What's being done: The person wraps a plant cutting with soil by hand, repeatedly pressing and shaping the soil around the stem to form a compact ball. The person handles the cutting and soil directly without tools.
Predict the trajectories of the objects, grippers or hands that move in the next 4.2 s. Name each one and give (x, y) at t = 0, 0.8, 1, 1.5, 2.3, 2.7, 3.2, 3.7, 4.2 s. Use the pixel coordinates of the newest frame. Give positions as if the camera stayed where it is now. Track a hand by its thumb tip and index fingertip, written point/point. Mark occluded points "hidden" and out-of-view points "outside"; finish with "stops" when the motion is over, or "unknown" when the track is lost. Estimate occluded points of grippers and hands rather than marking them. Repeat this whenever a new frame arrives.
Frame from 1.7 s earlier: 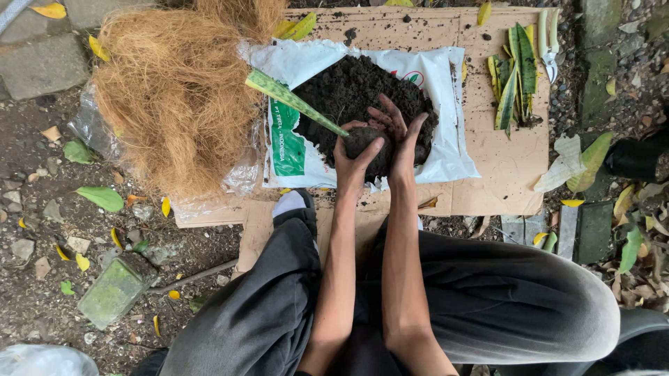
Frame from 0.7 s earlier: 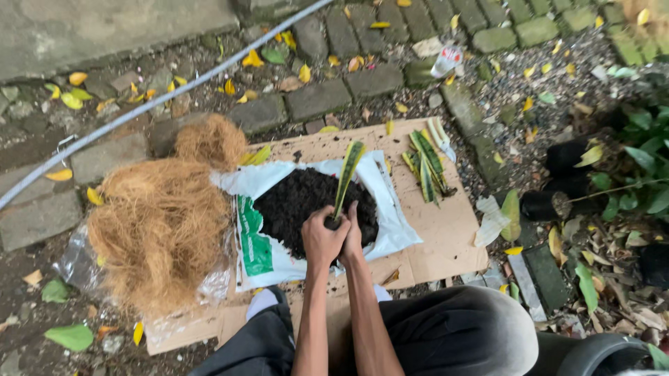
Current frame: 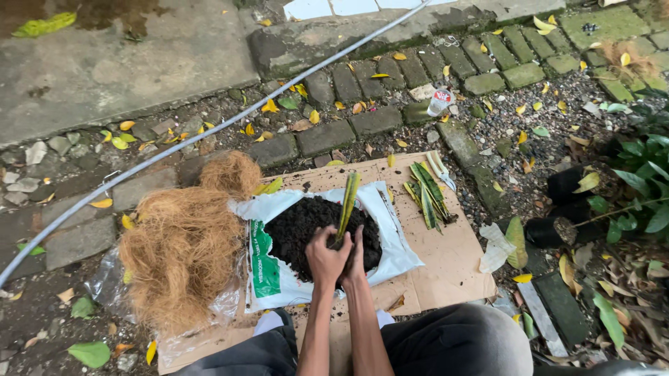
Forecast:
snake plant cutting with soil ball: (338, 241) (339, 250) (346, 253) (330, 259) (306, 248) (274, 254) stops
left hand: (348, 233)/(337, 234) (350, 241)/(342, 243) (355, 245)/(346, 248) (322, 241)/(323, 247) (322, 236)/(305, 237) (280, 242)/(266, 242) stops
right hand: (360, 232)/(335, 237) (363, 232)/(330, 235) (362, 232)/(332, 234) (352, 232)/(323, 233) (337, 240)/(319, 230) (309, 259)/(347, 232) (296, 247)/(330, 216) (318, 249)/(322, 230) (323, 232)/(326, 227)

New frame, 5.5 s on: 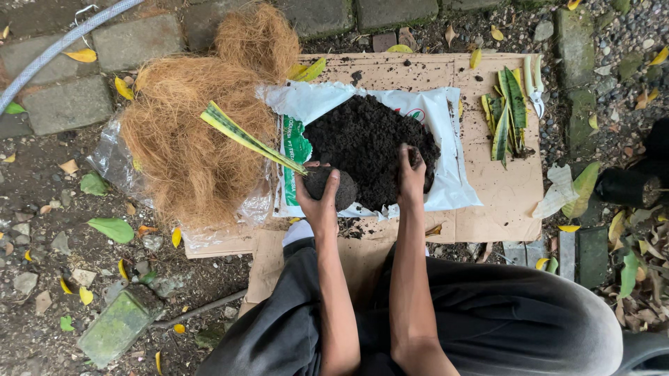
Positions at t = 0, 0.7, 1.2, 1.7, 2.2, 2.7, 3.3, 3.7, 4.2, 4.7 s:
snake plant cutting with soil ball: (321, 183) (321, 182) (319, 181) (324, 181) (339, 177) (367, 163) (367, 165) (372, 164) (375, 169) (379, 174)
left hand: (336, 172)/(317, 164) (336, 172)/(318, 164) (333, 172)/(315, 164) (334, 174)/(303, 164) (324, 168)/(330, 155) (371, 155)/(362, 144) (372, 157)/(364, 144) (390, 168)/(374, 145) (392, 162)/(377, 148) (399, 168)/(386, 156)
right hand: (400, 148)/(398, 151) (392, 152)/(391, 148) (391, 159)/(397, 148) (355, 166)/(382, 154) (411, 153)/(400, 161) (400, 163)/(391, 139) (390, 162)/(386, 141) (411, 161)/(390, 143) (406, 162)/(388, 147) (418, 164)/(393, 149)

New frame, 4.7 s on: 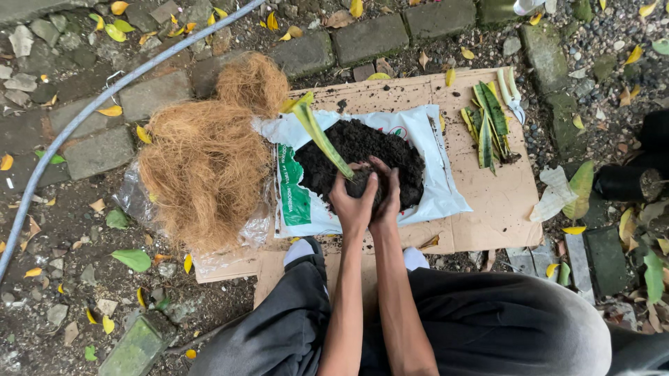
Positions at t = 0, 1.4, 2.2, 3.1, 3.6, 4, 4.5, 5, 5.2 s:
snake plant cutting with soil ball: (359, 183) (374, 196) (373, 199) (365, 195) (325, 202) (323, 202) (320, 197) (307, 196) (305, 201)
left hand: (373, 174)/(361, 166) (391, 180)/(379, 185) (385, 187)/(374, 186) (378, 184)/(366, 180) (333, 193)/(321, 190) (332, 194)/(319, 190) (331, 191)/(317, 186) (320, 189)/(306, 183) (315, 192)/(302, 187)
right hand: (395, 170)/(372, 159) (404, 170)/(364, 176) (398, 172)/(365, 176) (391, 173)/(361, 169) (351, 192)/(392, 170) (336, 188)/(373, 160) (358, 188)/(370, 179) (367, 170)/(370, 162) (379, 169)/(380, 163)

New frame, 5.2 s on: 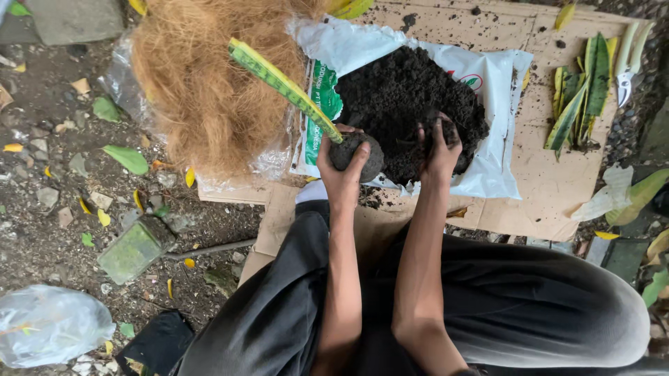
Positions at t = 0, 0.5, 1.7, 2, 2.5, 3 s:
snake plant cutting with soil ball: (351, 151) (357, 166) (388, 157) (387, 159) (385, 163) (386, 168)
left hand: (367, 143)/(351, 131) (373, 160)/(358, 147) (390, 151)/(391, 140) (391, 151)/(394, 137) (401, 158)/(390, 144) (410, 165)/(393, 149)
right hand: (438, 122)/(439, 115) (397, 138)/(429, 117) (431, 153)/(423, 139) (429, 162)/(424, 130) (412, 163)/(407, 140) (417, 163)/(404, 137)

